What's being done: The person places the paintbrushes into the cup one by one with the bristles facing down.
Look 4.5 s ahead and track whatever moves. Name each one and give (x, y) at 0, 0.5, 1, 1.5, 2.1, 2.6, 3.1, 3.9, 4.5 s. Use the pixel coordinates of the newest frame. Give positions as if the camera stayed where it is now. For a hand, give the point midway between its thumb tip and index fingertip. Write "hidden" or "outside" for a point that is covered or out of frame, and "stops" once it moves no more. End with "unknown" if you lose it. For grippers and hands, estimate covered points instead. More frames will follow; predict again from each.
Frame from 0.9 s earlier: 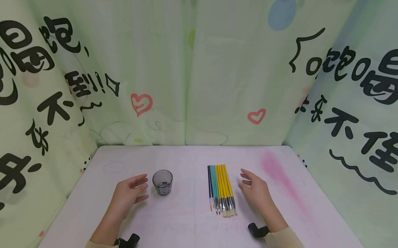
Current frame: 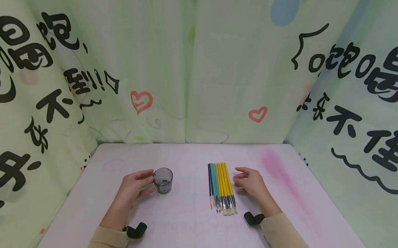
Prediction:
yellow paintbrush: (231, 187) (231, 187) (231, 187) (230, 187) (231, 185) (228, 181) (218, 171) (191, 170) (174, 157)
right hand: (239, 173) (235, 172) (233, 172) (233, 172) (233, 172) (230, 167) (223, 155) (196, 154) (182, 143)

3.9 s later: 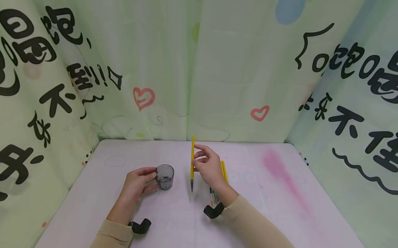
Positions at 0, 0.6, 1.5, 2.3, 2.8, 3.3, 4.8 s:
yellow paintbrush: (192, 167) (176, 154) (161, 159) (157, 160) stops
right hand: (198, 152) (184, 141) (167, 147) (164, 151) (177, 151) (186, 155) (217, 163)

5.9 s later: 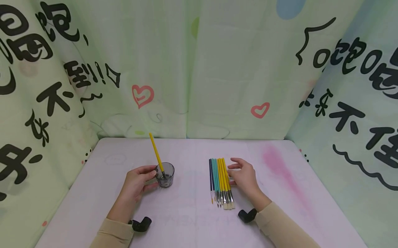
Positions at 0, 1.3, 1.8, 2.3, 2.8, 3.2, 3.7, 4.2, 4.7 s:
yellow paintbrush: (228, 184) (228, 184) (229, 183) (229, 179) (228, 171) (224, 165) (216, 164) (205, 161) (197, 156)
right hand: (234, 163) (231, 169) (232, 169) (232, 167) (233, 162) (229, 155) (220, 153) (211, 151) (204, 146)

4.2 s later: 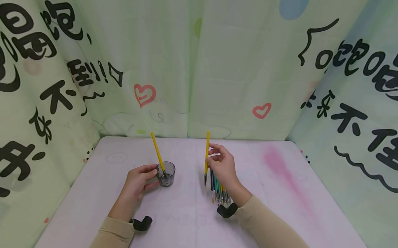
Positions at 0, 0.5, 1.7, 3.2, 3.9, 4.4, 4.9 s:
yellow paintbrush: (206, 161) (198, 155) (180, 144) (161, 156) stops
right hand: (212, 151) (205, 146) (188, 137) (170, 152) (187, 153) (195, 155) (204, 156)

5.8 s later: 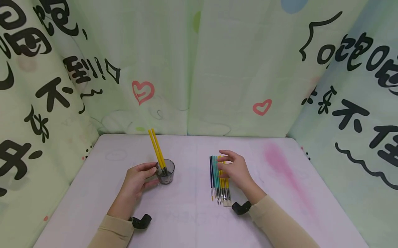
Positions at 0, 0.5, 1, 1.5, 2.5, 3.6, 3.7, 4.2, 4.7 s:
yellow paintbrush: (227, 182) (227, 182) (227, 182) (227, 182) (228, 181) (224, 174) (223, 173) (219, 169) (208, 164)
right hand: (223, 157) (230, 161) (231, 165) (229, 167) (230, 168) (227, 162) (226, 162) (222, 157) (213, 151)

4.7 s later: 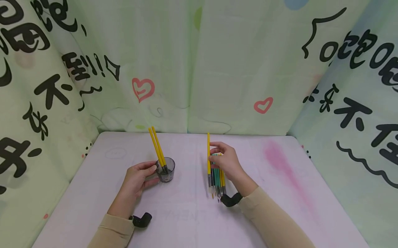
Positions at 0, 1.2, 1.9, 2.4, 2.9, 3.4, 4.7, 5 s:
yellow paintbrush: (209, 162) (181, 143) (172, 144) (170, 149) (167, 152) (163, 151) stops
right hand: (213, 150) (189, 134) (180, 132) (176, 138) (172, 142) (175, 145) (197, 153) (203, 155)

